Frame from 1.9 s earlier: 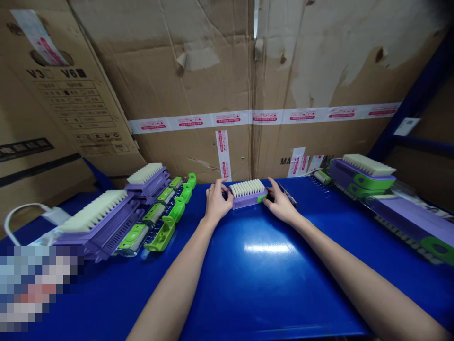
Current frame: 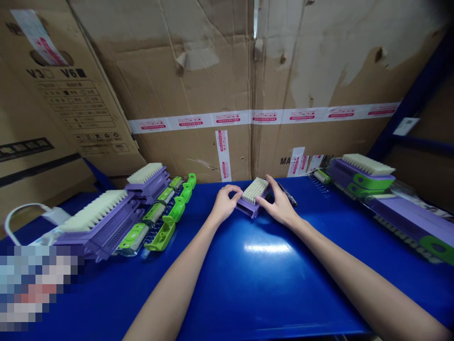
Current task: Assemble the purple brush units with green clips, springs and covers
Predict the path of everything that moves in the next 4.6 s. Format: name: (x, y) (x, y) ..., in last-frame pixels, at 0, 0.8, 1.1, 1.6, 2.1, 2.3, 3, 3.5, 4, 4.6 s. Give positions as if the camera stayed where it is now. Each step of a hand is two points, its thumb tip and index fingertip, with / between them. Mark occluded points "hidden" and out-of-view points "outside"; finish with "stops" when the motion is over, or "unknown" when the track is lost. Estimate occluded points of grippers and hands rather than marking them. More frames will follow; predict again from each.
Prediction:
left hand: (241, 193)/(243, 193) (246, 195)/(243, 195) (243, 196)/(245, 197) (249, 203)/(244, 199) (251, 205)/(244, 198) (251, 205)/(243, 184) (251, 203)/(243, 180) (253, 208)/(243, 181) (253, 208)/(244, 181) (255, 208)/(248, 181)
right hand: (256, 198)/(264, 175) (254, 202)/(263, 174) (255, 200)/(263, 174) (257, 198)/(265, 174) (252, 207)/(261, 175) (252, 205)/(261, 175) (255, 199)/(260, 175) (255, 197)/(260, 176) (256, 197)/(259, 177) (257, 194)/(257, 178)

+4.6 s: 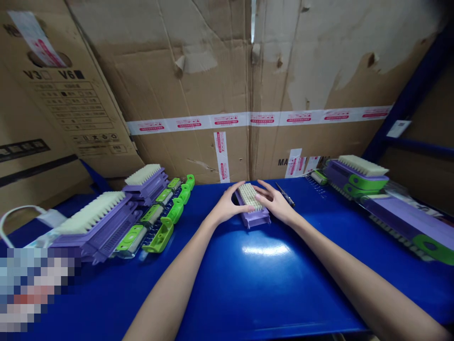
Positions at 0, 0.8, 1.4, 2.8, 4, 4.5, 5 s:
purple brush unit with white bristles: (252, 205) (242, 197) (237, 197) stops
left hand: (254, 209)/(246, 182) (247, 198)/(234, 189) (244, 196)/(231, 190) (242, 194)/(229, 192) (240, 193)/(228, 192) (238, 192)/(229, 191) (235, 190)/(229, 190)
right hand: (255, 195)/(256, 179) (270, 182)/(269, 172) (268, 186)/(268, 174) (267, 188)/(267, 174) (273, 184)/(274, 170) (274, 183)/(275, 169) (277, 182)/(280, 169)

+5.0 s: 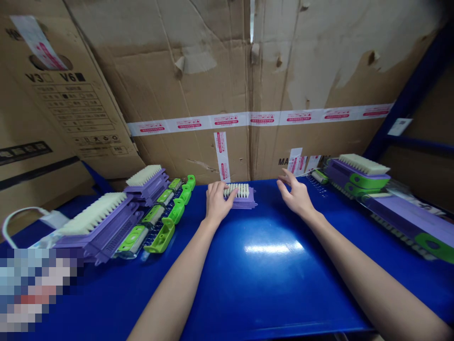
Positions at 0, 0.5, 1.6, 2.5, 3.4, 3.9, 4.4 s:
purple brush unit with white bristles: (237, 196) (237, 196) (237, 196) (237, 196) (230, 186) (235, 183) (237, 182)
flat green clip: (321, 174) hidden hidden (299, 173) (295, 182) (296, 183) (296, 174)
clear cover with white insert: (318, 177) hidden hidden (297, 177) (291, 186) (292, 188) (295, 189)
left hand: (235, 190)/(229, 191) (250, 205)/(237, 186) (250, 204)/(239, 186) (244, 200)/(236, 185) (223, 193)/(218, 182) (228, 192)/(220, 184) (223, 192)/(221, 184)
right hand: (278, 182)/(281, 168) (305, 176)/(304, 171) (318, 180)/(316, 173) (304, 179)/(301, 174) (296, 182)/(297, 178) (296, 184)/(296, 183) (302, 175)/(300, 174)

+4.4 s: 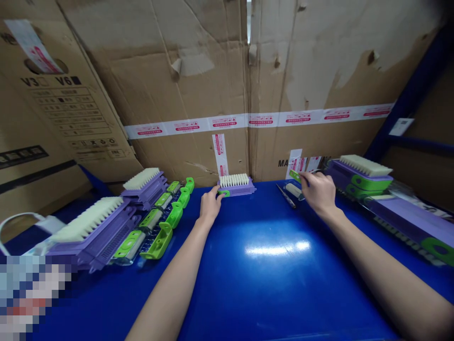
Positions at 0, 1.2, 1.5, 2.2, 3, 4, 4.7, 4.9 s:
flat green clip: (296, 176) (246, 207) stops
metal coil spring: hidden hidden hidden hidden hidden hidden (252, 195) (242, 195)
left hand: (222, 194)/(220, 186) (247, 209)/(242, 210) (247, 209)/(243, 210) (247, 209)/(243, 211) (246, 209)/(242, 211) (247, 208)/(244, 209) (243, 192)/(241, 195) (239, 190)/(238, 193)
right hand: (302, 177)/(300, 176) (321, 189)/(321, 187) (319, 188)/(323, 186) (307, 190)/(302, 180) (303, 187)/(299, 179) (307, 176)/(306, 163) (271, 182)/(261, 180) (255, 205)/(253, 184)

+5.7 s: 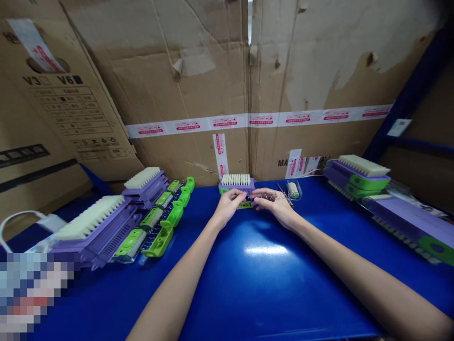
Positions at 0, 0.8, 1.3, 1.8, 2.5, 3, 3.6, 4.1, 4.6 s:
metal coil spring: (260, 197) (268, 197) (268, 199) (268, 198) (270, 200) (269, 200) (270, 203) (269, 206) (269, 208)
left hand: (246, 194)/(245, 199) (242, 207)/(247, 190) (252, 204)/(251, 196) (257, 206)/(253, 194) (249, 206)/(250, 190) (248, 201)/(250, 190) (250, 203)/(252, 192) stops
right hand: (254, 200)/(251, 193) (256, 196)/(256, 197) (254, 199)/(251, 195) (257, 198)/(255, 197) (253, 202)/(250, 200) (252, 202)/(249, 200) stops

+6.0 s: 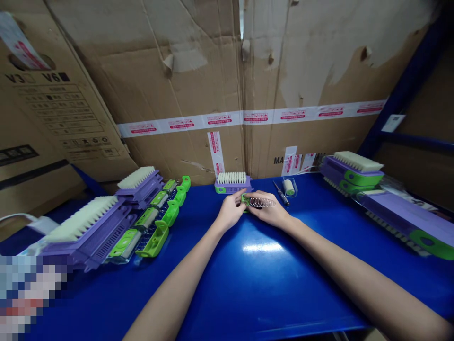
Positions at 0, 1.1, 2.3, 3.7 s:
metal coil spring: (260, 202) (264, 202) (265, 204) (262, 211)
left hand: (248, 205)/(249, 189) (247, 203)/(249, 189) (246, 204)/(251, 193) (247, 210)/(257, 195)

